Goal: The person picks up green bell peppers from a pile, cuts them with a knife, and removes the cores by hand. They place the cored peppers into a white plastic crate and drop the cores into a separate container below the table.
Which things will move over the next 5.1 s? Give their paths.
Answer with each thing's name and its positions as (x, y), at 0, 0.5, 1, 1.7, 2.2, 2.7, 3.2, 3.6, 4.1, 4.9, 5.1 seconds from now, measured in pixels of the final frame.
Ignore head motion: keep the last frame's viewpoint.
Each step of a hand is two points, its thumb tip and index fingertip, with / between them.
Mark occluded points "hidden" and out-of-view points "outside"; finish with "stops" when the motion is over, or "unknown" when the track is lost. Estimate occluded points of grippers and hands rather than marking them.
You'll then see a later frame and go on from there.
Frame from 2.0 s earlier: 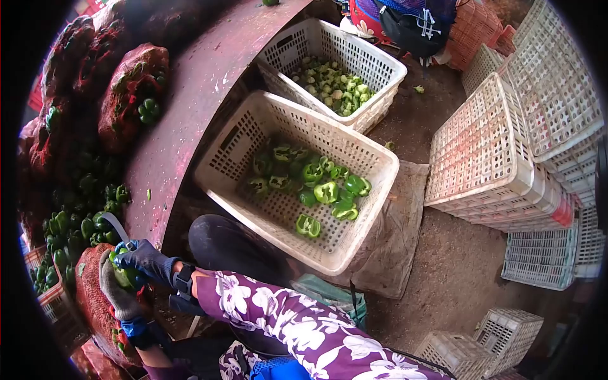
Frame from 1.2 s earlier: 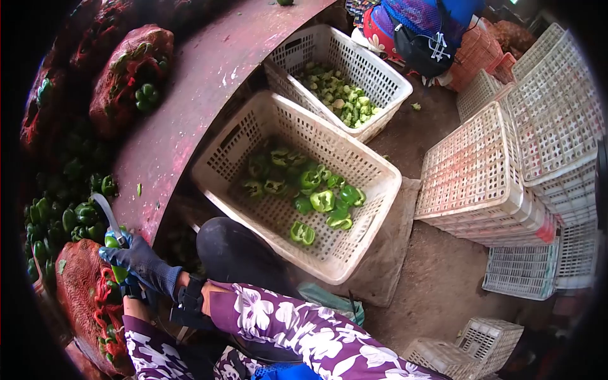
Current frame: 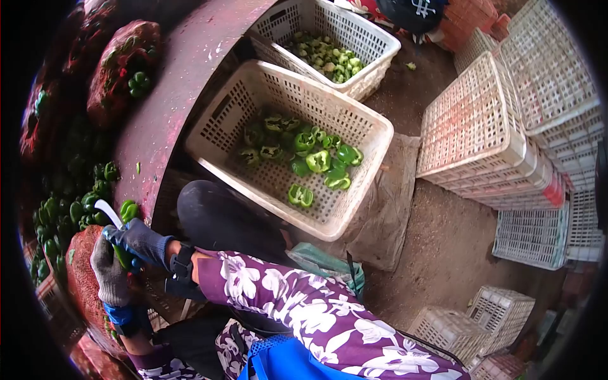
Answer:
curved knife with wooden handle: (115, 218) (113, 216) (110, 224) (129, 227) (131, 232) (138, 202) (139, 183) (135, 202) (140, 212) (137, 221) (133, 222)
green bell pepper: (123, 253) (121, 244) (123, 257) (142, 244) (143, 245) (136, 233) (177, 170) hidden hidden hidden hidden
green bell pepper half: (129, 211) (129, 211) (129, 211) (129, 211) (129, 211) (129, 211) (133, 211) (133, 230) (144, 226) (149, 234) (147, 235)
left hand: (119, 244)/(116, 231) (121, 246)/(116, 233) (117, 258)/(116, 243) (145, 244)/(143, 235) (145, 247)/(152, 239) (148, 260)/(149, 248) (131, 218)/(113, 210) (112, 235)/(120, 225) (132, 238)/(130, 229) (136, 253)/(125, 237) (133, 256)/(127, 239)
right hand: (106, 227)/(118, 245) (110, 241)/(122, 247) (115, 251)/(120, 252) (137, 248)/(143, 243) (140, 251)/(144, 241) (134, 218)/(138, 224) (137, 162)/(117, 176) (132, 223)/(132, 206) (135, 230)/(136, 219) (137, 249)/(139, 238) (131, 248)/(133, 238)

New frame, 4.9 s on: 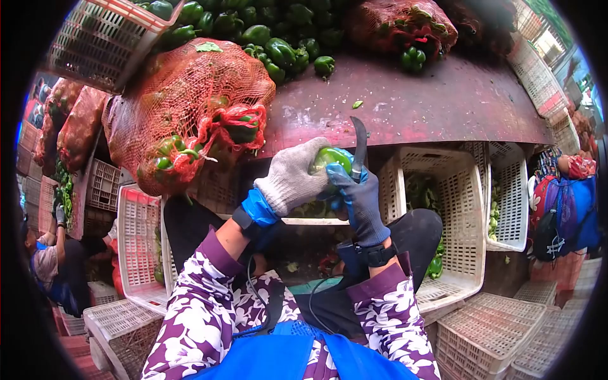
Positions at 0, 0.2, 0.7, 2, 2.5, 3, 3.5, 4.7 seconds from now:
curved knife with wooden handle: (359, 157) (363, 156) (450, 174) (368, 145) (371, 141) (361, 149) (375, 150) (403, 144)
green bell pepper half: (332, 163) (332, 164) (479, 188) hidden hidden hidden hidden hidden
small green bell pepper: (324, 66) (324, 66) (324, 66) (342, 146) (338, 144) (338, 160) (336, 173) (358, 151)
left hand: (324, 167)/(329, 144) (321, 167)/(327, 148) (317, 147)/(318, 141) (344, 152)/(343, 132) (344, 158)/(337, 122) (336, 178)/(339, 129) (351, 188)/(347, 154) (364, 154)/(352, 146)
right hand: (330, 169)/(332, 159) (334, 165)/(332, 155) (460, 175)/(449, 134) (351, 153)/(348, 144) (351, 150)/(347, 138) (339, 158)/(337, 150) (351, 164)/(342, 159) (374, 149)/(373, 132)

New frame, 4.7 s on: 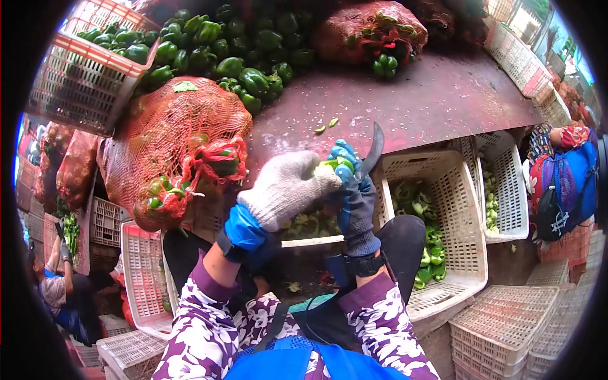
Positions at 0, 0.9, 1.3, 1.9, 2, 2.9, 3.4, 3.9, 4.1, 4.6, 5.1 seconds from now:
curved knife with wooden handle: (371, 159) (349, 178) (374, 171) (413, 173) (410, 169) (366, 155) (360, 166) (365, 165) (367, 166) (362, 168) (353, 166)
small green bell pepper: (337, 169) (320, 184) (325, 186) hidden hidden hidden hidden hidden hidden hidden hidden
long green bell pepper: (254, 81) (254, 81) (254, 81) (254, 81) (251, 73) (317, 126) (335, 172) (314, 170) (308, 165) (318, 190) (312, 183)
left hand: (331, 174)/(321, 168) (320, 196)/(322, 197) (312, 192)/(315, 186) (292, 109)/(287, 82) (276, 96)/(277, 67) (314, 142)/(313, 110) (325, 196)/(340, 159) (301, 170)/(302, 140) (292, 166)/(291, 137) (302, 184)/(313, 139) (284, 166)/(284, 132)
right hand: (342, 168)/(341, 151) (321, 181)/(326, 166) (343, 170)/(342, 161) (430, 169)/(405, 142) (427, 166)/(397, 143) (352, 156)/(347, 153) (340, 178)/(338, 168) (338, 183)/(339, 162) (339, 183)/(338, 163) (337, 194)/(333, 169) (342, 174)/(341, 159)

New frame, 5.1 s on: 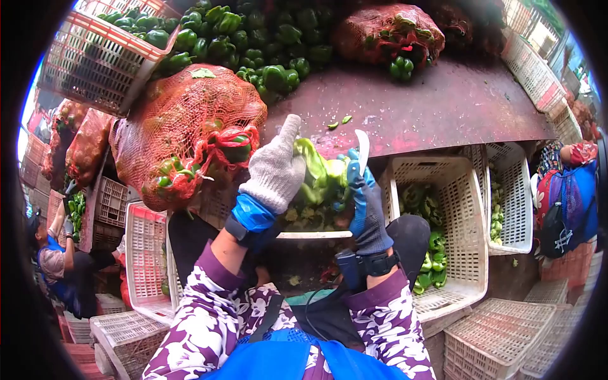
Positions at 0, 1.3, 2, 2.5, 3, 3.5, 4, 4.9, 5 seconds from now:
curved knife with wooden handle: (362, 161) (360, 164) (429, 190) (398, 152) (356, 163) (354, 169) (347, 172) (336, 165) (337, 172)
long green bell pepper: (321, 175) (319, 178) (457, 264) hidden hidden hidden hidden hidden hidden
large green bell pepper: (275, 78) (275, 78) (275, 78) (274, 70) (330, 168) (326, 177) (321, 179) (311, 170) (310, 171)
left hand: (294, 155)/(297, 122) (288, 152)/(296, 151) (301, 111)/(297, 90) (293, 86)/(287, 67) (333, 201)/(330, 123) (329, 198)/(327, 156) (327, 200)/(325, 170) (317, 176)/(304, 151) (319, 180)/(303, 153)
right hand: (350, 168)/(351, 154) (329, 185)/(332, 170) (449, 182)/(441, 150) (395, 150)/(378, 138) (332, 175)/(332, 159) (324, 185)/(326, 175) (323, 184)/(321, 181) (315, 190)/(327, 165) (315, 190)/(330, 160)

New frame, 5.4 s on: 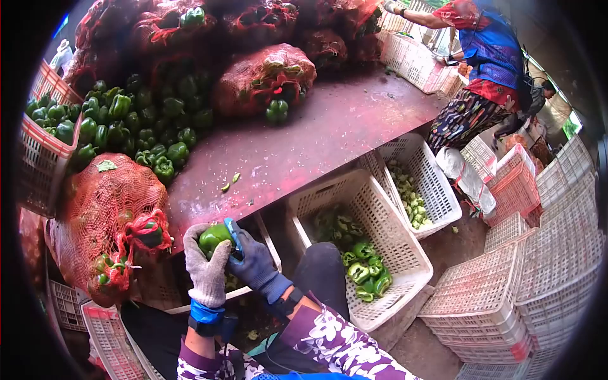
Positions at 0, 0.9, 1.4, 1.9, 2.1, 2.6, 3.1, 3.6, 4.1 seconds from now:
curved knife with wooden handle: (236, 239) (239, 234) (259, 226) (288, 220) (286, 218) (278, 212) (282, 210) (297, 213) (304, 217)
large green bell pepper: (216, 240) (213, 248) (215, 251) (225, 227) (342, 192) (371, 252) stops
left hand: (223, 244)/(208, 229) (220, 245)/(214, 237) (219, 253)/(214, 238) (215, 218)/(218, 205) (306, 215)/(288, 174) (247, 224)/(247, 221) (205, 226)/(221, 219) (211, 240)/(214, 221) (199, 213)/(198, 200)
right hand: (221, 255)/(231, 220) (223, 255)/(226, 233) (238, 238)/(235, 235) (279, 214)/(266, 212) (269, 222)/(260, 216) (256, 226)/(252, 213) (282, 208)/(259, 202) (297, 203)/(276, 201) (303, 205)/(286, 199)

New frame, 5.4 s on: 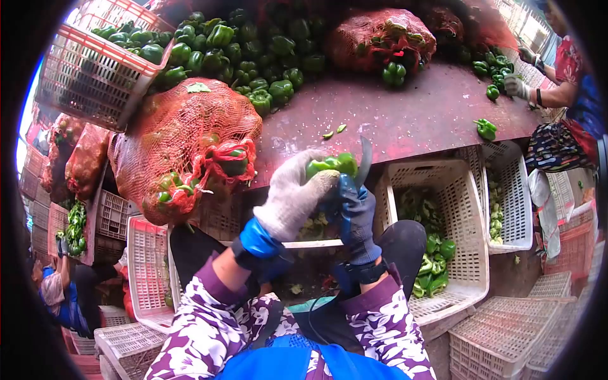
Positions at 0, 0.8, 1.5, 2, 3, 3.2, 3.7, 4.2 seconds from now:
curved knife with wooden handle: (363, 171) (357, 174) (350, 178) (337, 184) (335, 178) (338, 180) (320, 195) (372, 181)
green bell pepper: (332, 168) (327, 178) (329, 191) (305, 182) (313, 189) (313, 190) (302, 192) (287, 187)
left hand: (333, 178)/(331, 161) (324, 189)/(316, 180) (319, 202)/(324, 178) (291, 181)/(293, 161) (298, 197)/(301, 176) (295, 200)/(302, 173) (284, 190)/(297, 177) (267, 170)/(275, 162)
right hand: (340, 183)/(331, 177) (332, 189)/(330, 175) (323, 193)/(323, 184) (319, 202)/(315, 190) (318, 201)/(319, 195) (316, 202)/(317, 193) (307, 215)/(311, 209) (343, 182)/(340, 173)

